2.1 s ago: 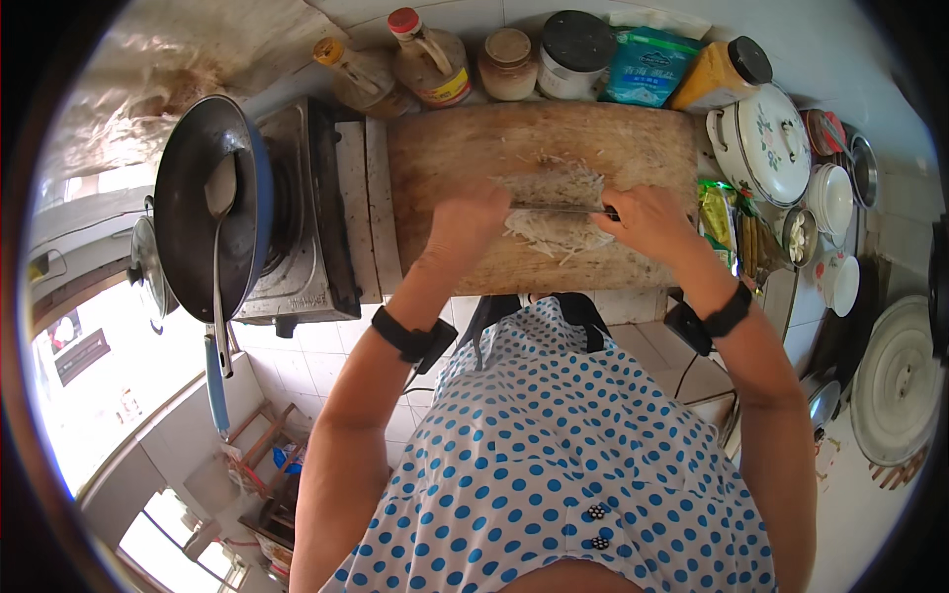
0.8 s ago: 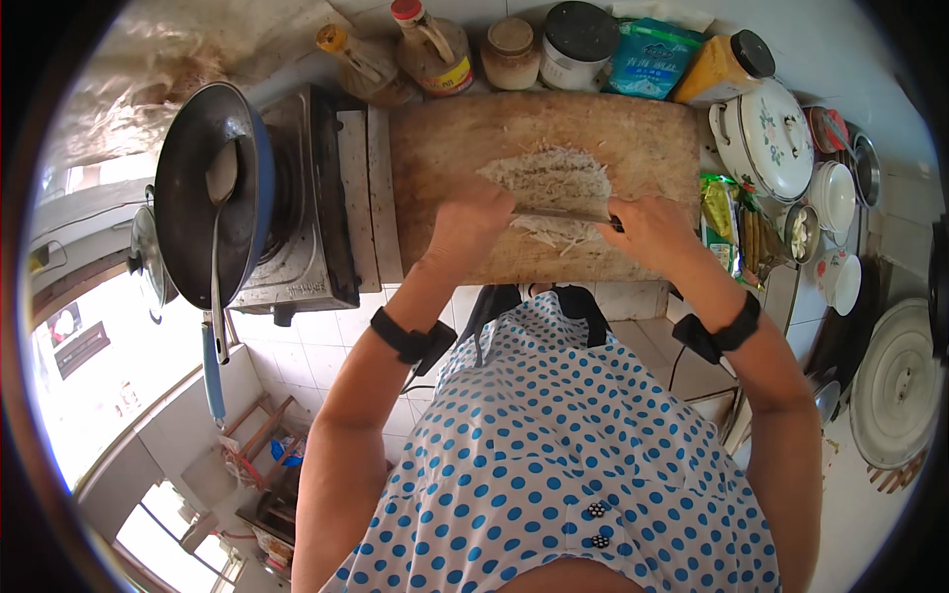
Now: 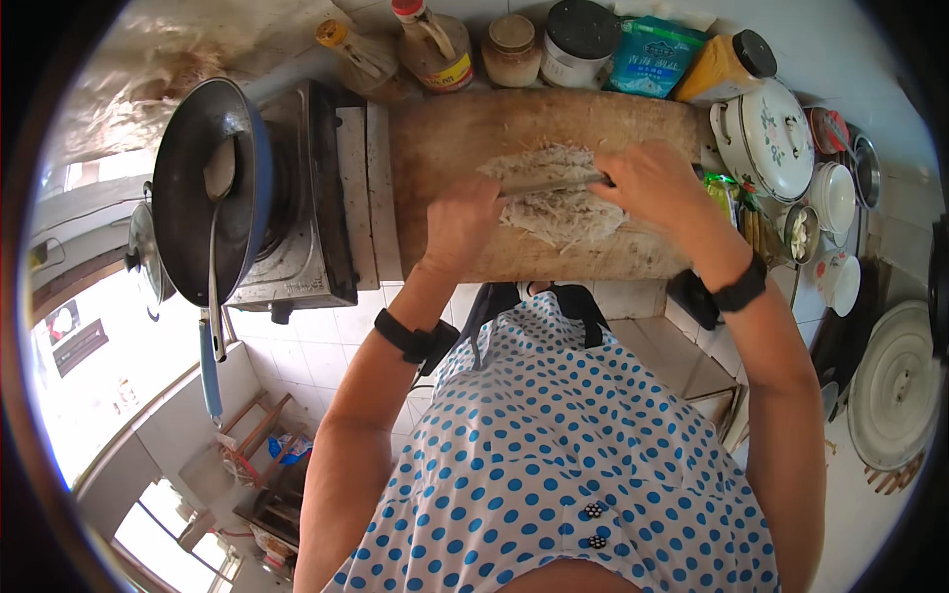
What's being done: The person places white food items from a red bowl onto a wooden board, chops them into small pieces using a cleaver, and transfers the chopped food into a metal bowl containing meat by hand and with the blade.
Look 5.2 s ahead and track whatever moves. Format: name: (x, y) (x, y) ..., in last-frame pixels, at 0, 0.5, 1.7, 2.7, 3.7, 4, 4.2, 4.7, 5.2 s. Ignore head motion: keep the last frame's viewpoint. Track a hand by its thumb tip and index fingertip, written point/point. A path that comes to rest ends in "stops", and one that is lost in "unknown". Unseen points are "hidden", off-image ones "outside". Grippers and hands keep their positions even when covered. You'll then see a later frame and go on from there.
black-handled cleaver: (558, 185) (563, 167) (576, 227) (576, 234) (578, 201) (580, 194) (580, 182) (579, 193) (611, 217)
left hand: (501, 204)/(492, 201) (499, 174)/(492, 165) (510, 226)/(510, 225) (509, 240)/(506, 235) (508, 211)/(511, 205) (520, 202)/(513, 195) (515, 194)/(509, 186) (515, 200)/(512, 192) (547, 227)/(545, 221)
right hand: (600, 193)/(615, 179) (593, 184)/(612, 172) (611, 238)/(627, 229) (615, 244)/(631, 234) (615, 217)/(632, 206) (613, 212)/(629, 202) (614, 198)/(630, 190) (611, 206)/(627, 196) (650, 225)/(663, 215)

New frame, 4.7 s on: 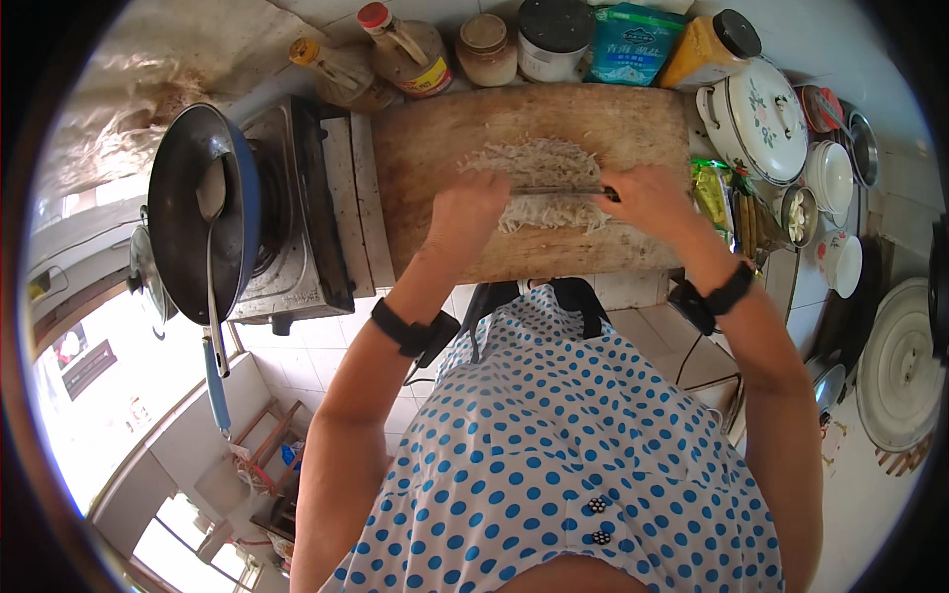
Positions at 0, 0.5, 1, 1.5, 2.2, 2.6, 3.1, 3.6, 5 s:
black-handled cleaver: (564, 190) (597, 211) (590, 201) (624, 195) (583, 190) (599, 207) (552, 189) (540, 193) (540, 177)
left hand: (500, 202)/(496, 194) (534, 226)/(530, 220) (534, 226)/(532, 220) (565, 175)/(565, 167) (556, 140)/(579, 134) (581, 162)/(599, 156) (485, 162)/(496, 157) (476, 213)/(478, 199) (482, 185)/(480, 178)
right hand: (597, 200)/(613, 188) (638, 217)/(651, 205) (631, 207)/(643, 191) (648, 234)/(663, 224) (585, 237)/(590, 242) (591, 254)/(594, 260) (578, 227)/(591, 222) (579, 209)/(596, 200) (580, 189)/(600, 181)

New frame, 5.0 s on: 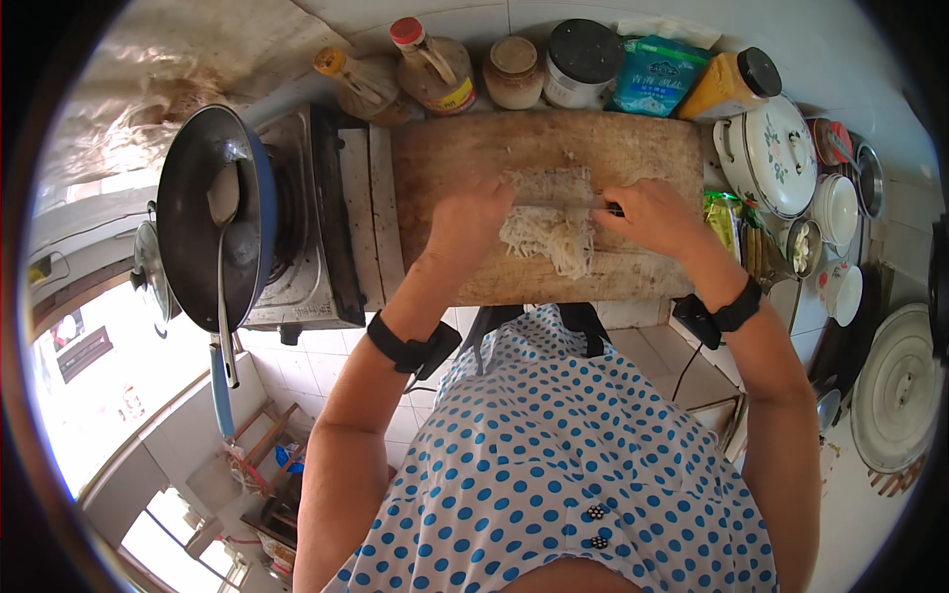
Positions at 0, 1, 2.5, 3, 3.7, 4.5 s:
black-handled cleaver: (560, 203) (558, 184) (569, 221) (574, 252) (579, 238) (574, 224)
left hand: (502, 208)/(501, 201) (489, 193)/(497, 181) (508, 230)/(509, 226) (515, 261)/(517, 256) (518, 247)/(518, 245) (511, 229)/(514, 225)
right hand: (599, 217)/(618, 210) (591, 200)/(608, 192) (601, 232)/(618, 221) (608, 262)/(623, 250) (611, 253)/(629, 238) (609, 233)/(625, 221)

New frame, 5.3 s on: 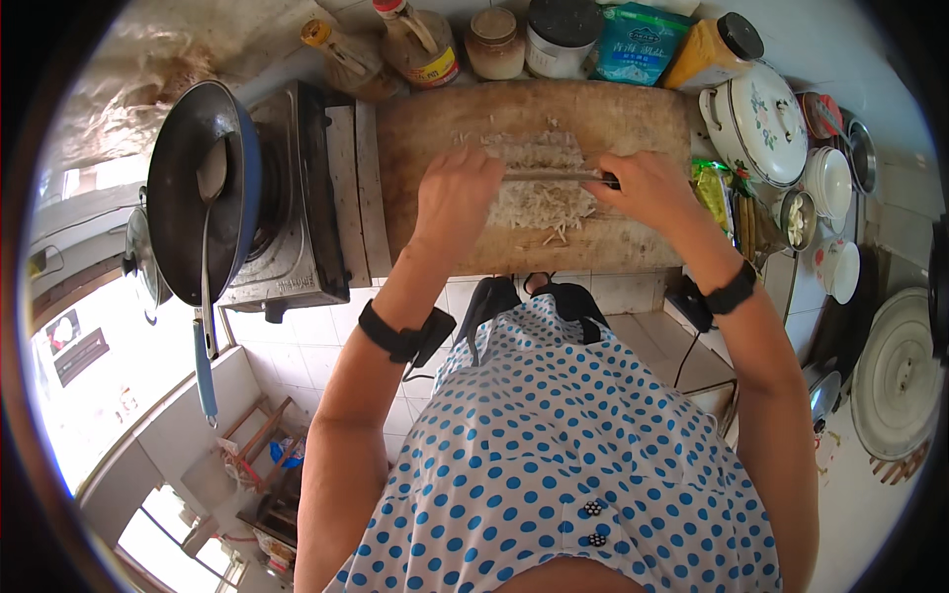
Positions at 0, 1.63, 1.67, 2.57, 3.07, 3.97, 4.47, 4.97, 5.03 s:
black-handled cleaver: (556, 176) (558, 188) (559, 189) (551, 196) (552, 194) (560, 163) (532, 166) (545, 160) (546, 156)
left hand: (493, 188)/(491, 180) (499, 199)/(497, 196) (500, 198)/(498, 195) (492, 203)/(489, 196) (492, 206)/(490, 200) (447, 238)/(435, 213) (437, 240)/(436, 217) stops
right hand: (588, 188)/(609, 178) (592, 203)/(613, 193) (592, 203)/(612, 193) (584, 203)/(605, 194) (586, 209)/(609, 198) (599, 219)/(612, 221) (582, 213)/(596, 215) (596, 207)/(611, 208) (598, 206)/(612, 207)

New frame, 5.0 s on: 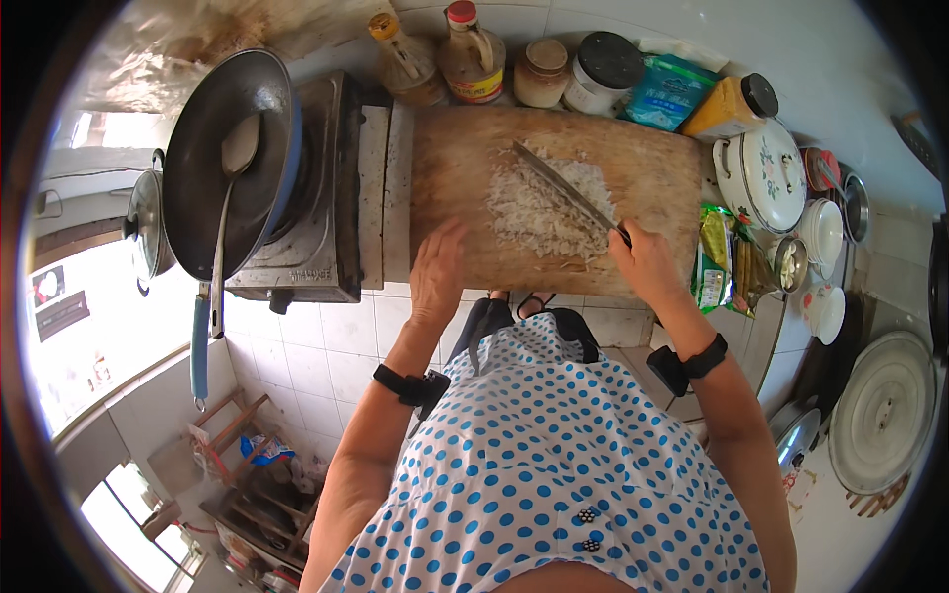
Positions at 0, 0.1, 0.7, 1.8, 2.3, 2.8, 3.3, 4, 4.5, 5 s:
black-handled cleaver: (569, 188) (571, 184) (600, 184) (564, 205) (567, 211) (578, 184) (560, 221) (556, 245) (566, 203) (556, 219)
right hand: (612, 236)/(624, 239) (615, 235)/(626, 238) (638, 232)/(645, 236) (610, 242)/(622, 243) (610, 240)/(621, 238) (620, 227)/(628, 229) (604, 247)/(617, 244) (605, 269)/(616, 265) (610, 239)/(621, 239) (600, 242)/(613, 242)

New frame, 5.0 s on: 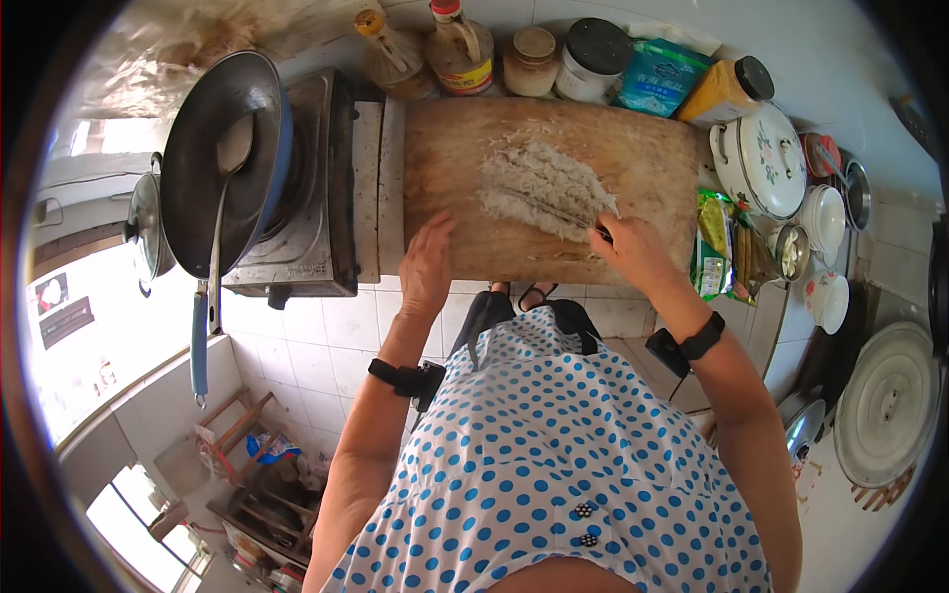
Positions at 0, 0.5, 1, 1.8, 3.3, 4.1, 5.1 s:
black-handled cleaver: (549, 209) (551, 196) (575, 149) (555, 185) (585, 194) (633, 200) (662, 487)
left hand: (443, 242)/(451, 224) (443, 241)/(451, 226) (442, 242)/(451, 224) (441, 244)/(450, 225) (442, 242)/(451, 227) (447, 236)/(454, 219) (628, 509)/(642, 513)
right hand: (594, 230)/(608, 230) (597, 224)/(610, 221) (614, 176)/(627, 177) (606, 204)/(618, 198) (630, 234)/(642, 237) (646, 248)/(633, 267) (647, 502)/(632, 494)

